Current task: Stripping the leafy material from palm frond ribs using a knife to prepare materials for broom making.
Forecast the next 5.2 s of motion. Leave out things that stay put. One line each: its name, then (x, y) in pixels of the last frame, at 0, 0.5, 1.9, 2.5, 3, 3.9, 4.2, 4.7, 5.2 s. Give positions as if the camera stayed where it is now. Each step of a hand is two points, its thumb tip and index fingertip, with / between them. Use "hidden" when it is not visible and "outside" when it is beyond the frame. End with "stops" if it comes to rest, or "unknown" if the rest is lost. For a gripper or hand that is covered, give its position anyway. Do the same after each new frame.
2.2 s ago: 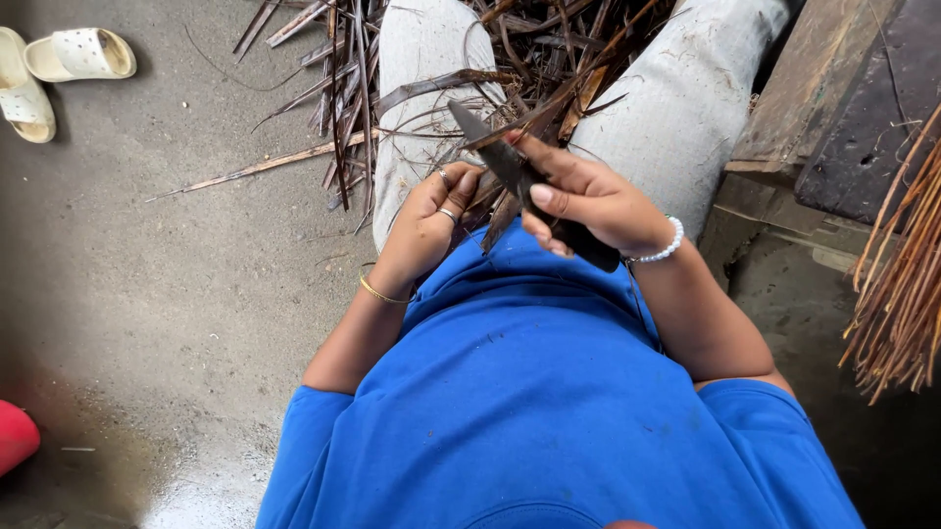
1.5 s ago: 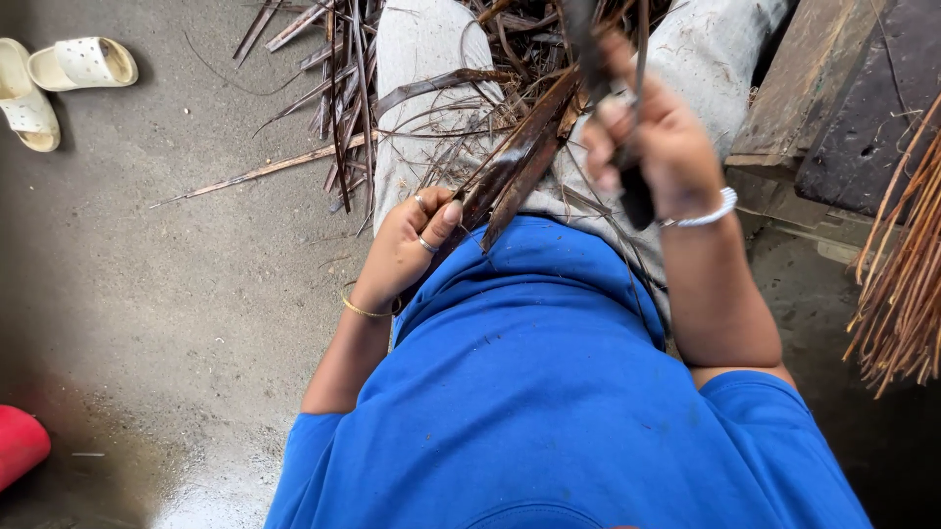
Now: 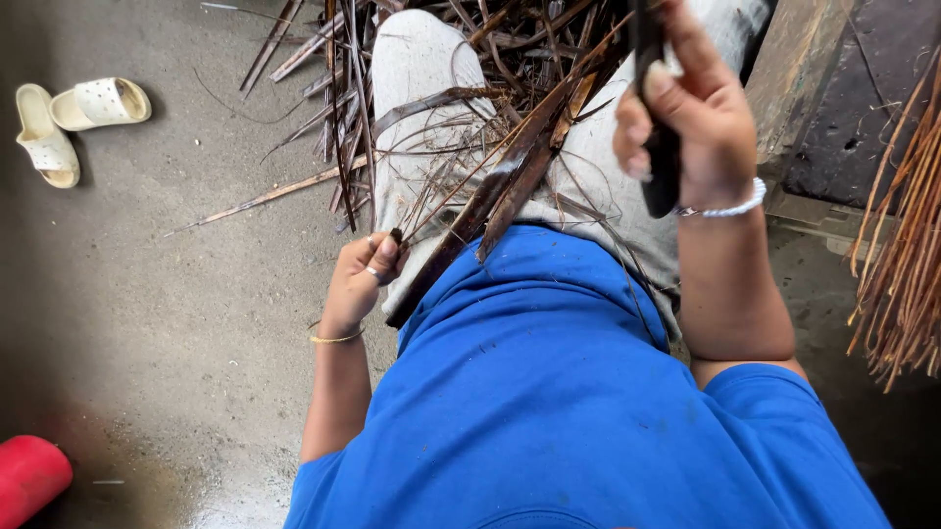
dark-bladed knife: (651, 73) (690, 81) (605, 119) (652, 94) (656, 90) (483, 169) (491, 160) (603, 108) (527, 157)
thin palm leaflet rib: (522, 125) (532, 123) (521, 134) (496, 141) (474, 177) (457, 148) (466, 141) (488, 126) (504, 152)
left hand: (395, 239)/(392, 269) (377, 251)/(366, 280) (427, 231)/(440, 230) (349, 274)/(355, 283) (307, 319)/(313, 322) (415, 180)/(426, 180) (434, 197)/(441, 194) (380, 244)/(385, 239) (471, 190)/(480, 169)
right hand: (636, 92)/(649, 5) (686, 59)/outside (603, 137)/(605, 57) (648, 72)/(653, 0) (652, 53)/outside (486, 175)/(463, 119) (494, 172)/(472, 113) (595, 114)/(604, 27) (538, 179)/(522, 106)

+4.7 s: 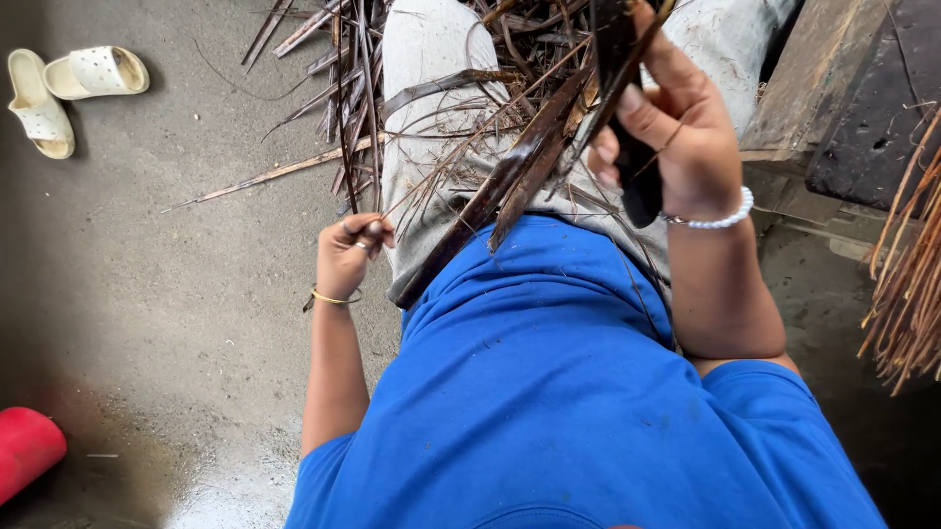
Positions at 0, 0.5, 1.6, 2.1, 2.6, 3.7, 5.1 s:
dark-bladed knife: (623, 100) (542, 149) (611, 128) (763, 131) (466, 208) (598, 81) (510, 176)
thin palm leaflet rib: (500, 115) (518, 142) (523, 134) (508, 174) (260, 167) (382, 167) (502, 143)
left hand: (384, 232)/(389, 227) (483, 180)/(492, 159) (412, 229)/(423, 242) (282, 261)/(296, 255) (188, 214)/(175, 230) (133, 343)/(155, 367) (496, 177)/(510, 197)
right hand: (614, 106)/(629, 14) (552, 172)/(539, 95) (615, 140)/(616, 51) (802, 25)/(797, 42) (490, 220)/(441, 160) (600, 55)/(596, 7) (524, 186)/(495, 137)

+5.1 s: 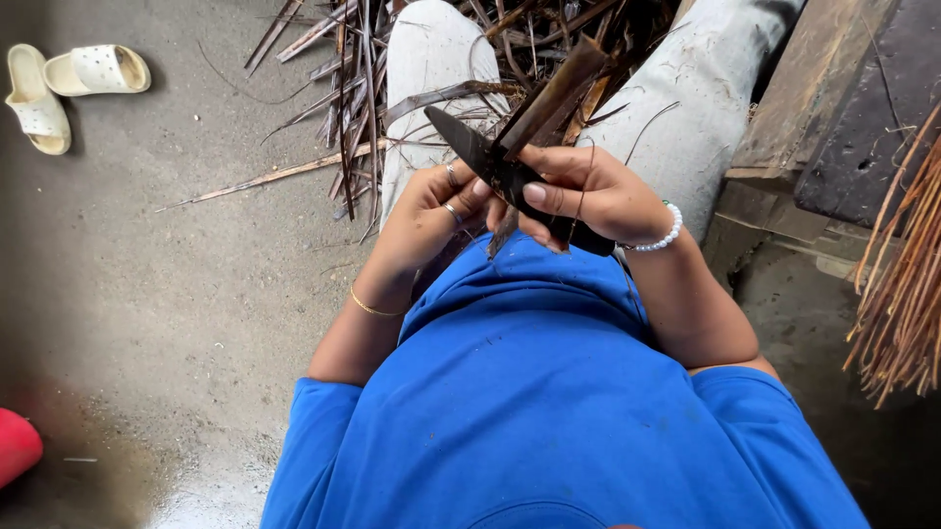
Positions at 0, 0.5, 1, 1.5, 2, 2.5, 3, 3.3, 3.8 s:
dark-bladed knife: (515, 179) (545, 136) (629, 93) (553, 157) (623, 51) (605, 56) (618, 102) (628, 99) (633, 91)
thin palm leaflet rib: (507, 147) (477, 121) (518, 137) (492, 137) (888, 288) outside hidden hidden hidden
long brown palm leaflet: (500, 187) (500, 187) (500, 187) (500, 187) (500, 187) (500, 187) (500, 187) (509, 185) (411, 108)
left hand: (500, 180)/(513, 200) (460, 181)/(475, 181) (459, 196)/(470, 207) (464, 191)/(465, 209) (865, 225)/(881, 217) outside (501, 198)/(470, 175) (458, 257)/(433, 229) (406, 136)/(372, 90)
right hand: (528, 190)/(502, 140) (551, 140)/(529, 79) (609, 35)/(610, 63) (543, 136)/(525, 114) (624, 51)/(636, 14) (605, 49)/(613, 17) (616, 54)/(624, 63) (626, 51)/(622, 43) (632, 50)/(638, 18)

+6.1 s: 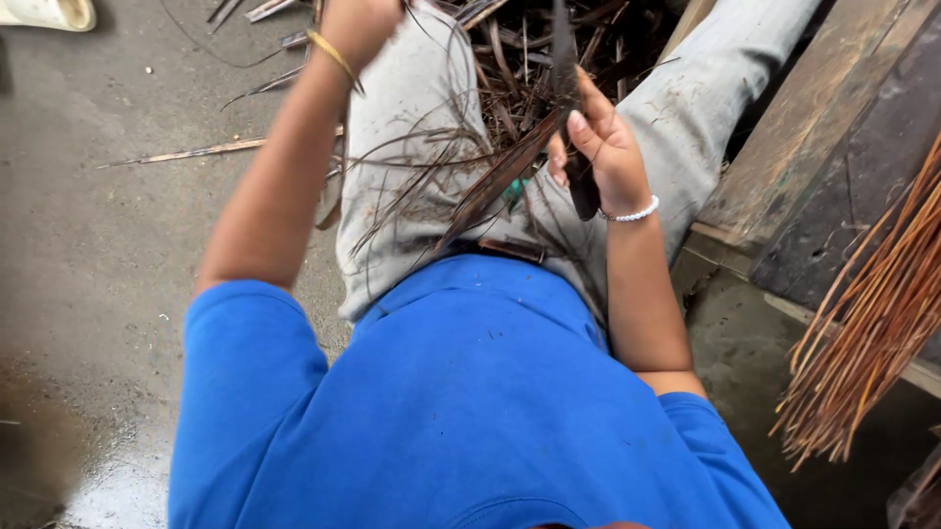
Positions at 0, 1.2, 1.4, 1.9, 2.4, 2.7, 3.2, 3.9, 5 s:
dark-bladed knife: (570, 106) (451, 324) (452, 332) (446, 297) (518, 213) (530, 193) (496, 215) (744, 151) (617, 192)
long brown palm leaflet: (412, 12) (539, 168) (550, 175) (535, 148) (505, 167) (489, 169) (533, 124) (291, 107) (530, 155)
left hand: (389, 6)/(386, 14) (428, 300)/(403, 303) (423, 310)/(413, 311) (423, 280)/(410, 288) (385, 281)/(374, 289) (337, 221)/(355, 203) (421, 237)/(436, 210) (261, 221)/(265, 215) (406, 249)/(431, 229)
right hand: (570, 121)/(571, 66) (474, 330)/(447, 304) (476, 335)/(447, 312) (459, 305)/(435, 266) (519, 217)/(503, 177) (529, 203)/(510, 174) (498, 223)/(484, 182) (801, 106)/(825, 69) (631, 184)/(668, 120)

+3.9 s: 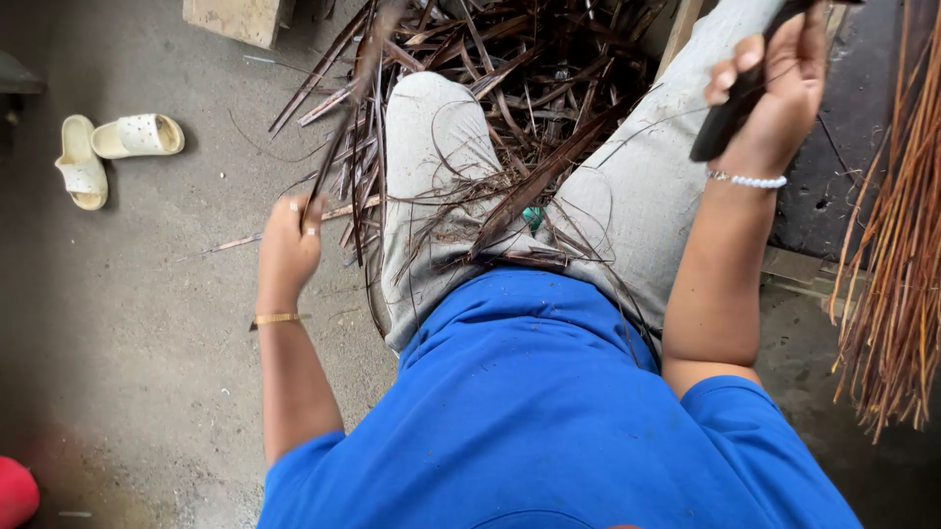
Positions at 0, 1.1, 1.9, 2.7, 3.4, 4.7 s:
dark-bladed knife: (753, 81) (637, 118) (515, 237) (522, 248) (538, 221) (614, 166)
long brown palm leaflet: (346, 118) (549, 131) (555, 163) (566, 149) (564, 148) (554, 164)
left hand: (322, 202)/(323, 206) (449, 205)/(470, 182) (494, 214)/(494, 237) (487, 225)/(483, 249) (473, 237)/(475, 258) (420, 257)/(447, 244)
right hand: (795, 24)/outside (648, 104)/(672, 41) (529, 243)/(505, 193) (530, 256)/(505, 207) (548, 246)/(530, 175) (611, 167)/(618, 106)

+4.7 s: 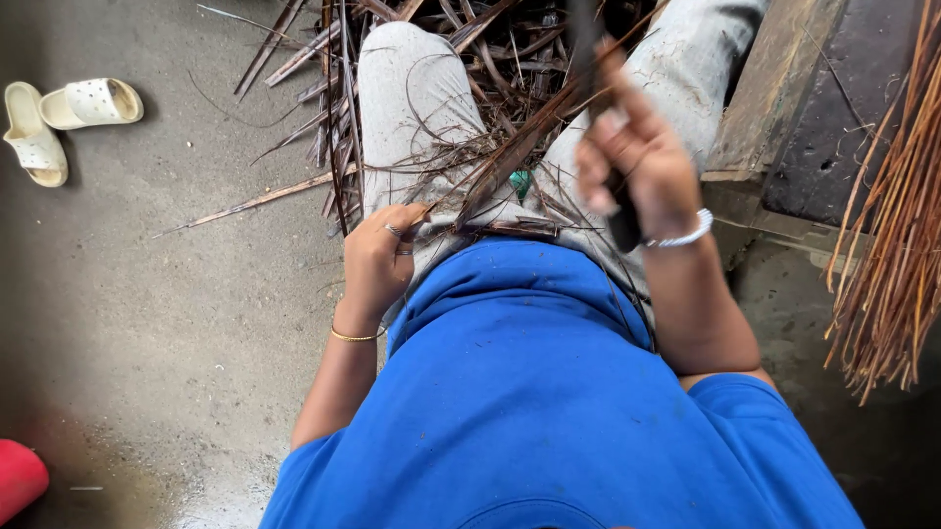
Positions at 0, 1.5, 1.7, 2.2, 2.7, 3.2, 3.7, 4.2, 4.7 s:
dark-bladed knife: (603, 125) (493, 208) (509, 184) (670, 111) (483, 219) (524, 171) (571, 134) (734, 119) (493, 192)
long brown palm leaflet: (537, 125) (536, 111) (526, 117) (505, 129) (499, 121) (498, 122) (494, 137) (497, 152) (503, 131)
left hand: (398, 232)/(426, 217) (420, 220)/(431, 199) (409, 226)/(420, 208) (324, 260)/(337, 237) (400, 226)/(419, 216) (396, 237)/(415, 232) (369, 257)/(386, 255) (292, 241)/(302, 241) (465, 168)/(491, 130)
right hand: (599, 127)/(607, 55) (493, 212)/(472, 151) (507, 190)/(488, 128) (679, 70)/(691, 11) (481, 228)/(456, 163) (525, 179)/(507, 113) (573, 145)/(570, 70) (778, 39)/(773, 80) (500, 209)/(489, 122)

